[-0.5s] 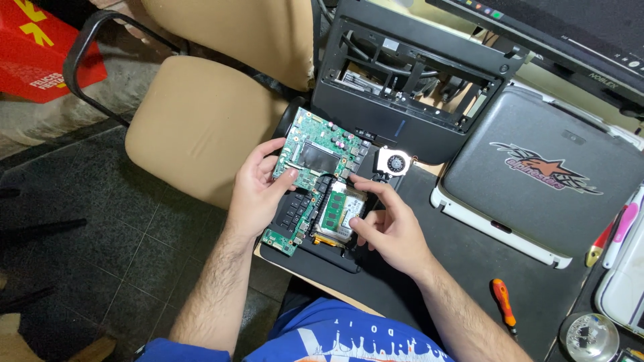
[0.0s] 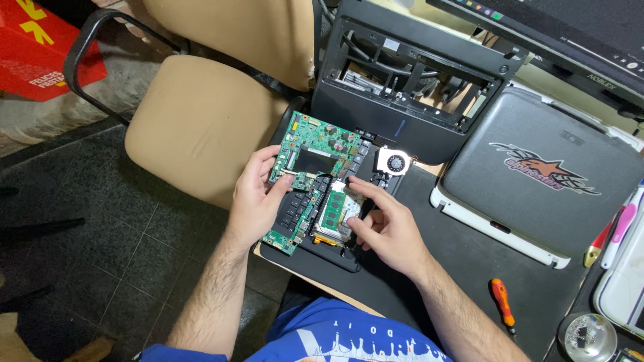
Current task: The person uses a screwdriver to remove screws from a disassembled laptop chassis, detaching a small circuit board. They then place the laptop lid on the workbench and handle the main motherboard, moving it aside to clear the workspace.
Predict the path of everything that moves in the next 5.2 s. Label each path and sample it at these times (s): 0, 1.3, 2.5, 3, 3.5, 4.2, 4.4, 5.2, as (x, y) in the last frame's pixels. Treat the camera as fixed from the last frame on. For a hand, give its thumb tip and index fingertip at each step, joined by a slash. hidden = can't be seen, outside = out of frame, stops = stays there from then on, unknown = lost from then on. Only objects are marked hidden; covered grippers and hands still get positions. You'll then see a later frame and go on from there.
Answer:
green laptop motherboard: (319, 154) (441, 292) (489, 331) (457, 286) (451, 280) (493, 294) (489, 289) (489, 289)
red-handled paintbrush: (603, 238) (603, 238) (603, 238) (603, 238) (603, 238) (603, 238) (603, 238) (620, 209)
left hand: (289, 178)/(281, 148) (416, 291)/(413, 271) (468, 342)/(507, 271) (425, 322)/(494, 261) (415, 324)/(489, 261) (489, 321)/(510, 271) (496, 304)/(516, 259) (480, 300)/(506, 254)
right hand: (352, 219)/(350, 187) (461, 315)/(464, 305) (579, 304)/(609, 284) (583, 250)/(605, 248) (582, 241)/(608, 252) (581, 248)/(594, 257) (582, 245)/(594, 257) (595, 241)/(598, 255)

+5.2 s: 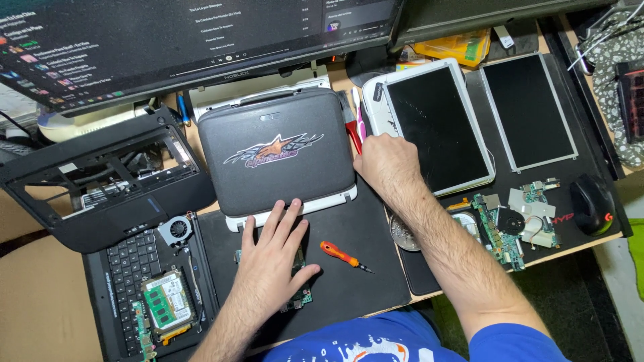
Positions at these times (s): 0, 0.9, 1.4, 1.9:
green laptop motherboard: (286, 274) (286, 274) (286, 274) (268, 282)
red-handled paintbrush: (351, 126) (359, 130) (325, 188) (330, 192)
pink and white toothbrush: (361, 127) (372, 142) (345, 188) (365, 235)
left hand: (318, 268)/(304, 221) (314, 264)/(304, 223) (343, 274)/(338, 223) (268, 279)/(254, 242)
right hand: (362, 156)/(375, 162) (364, 170)/(386, 188) (347, 219)/(354, 218) (370, 264)/(355, 248)

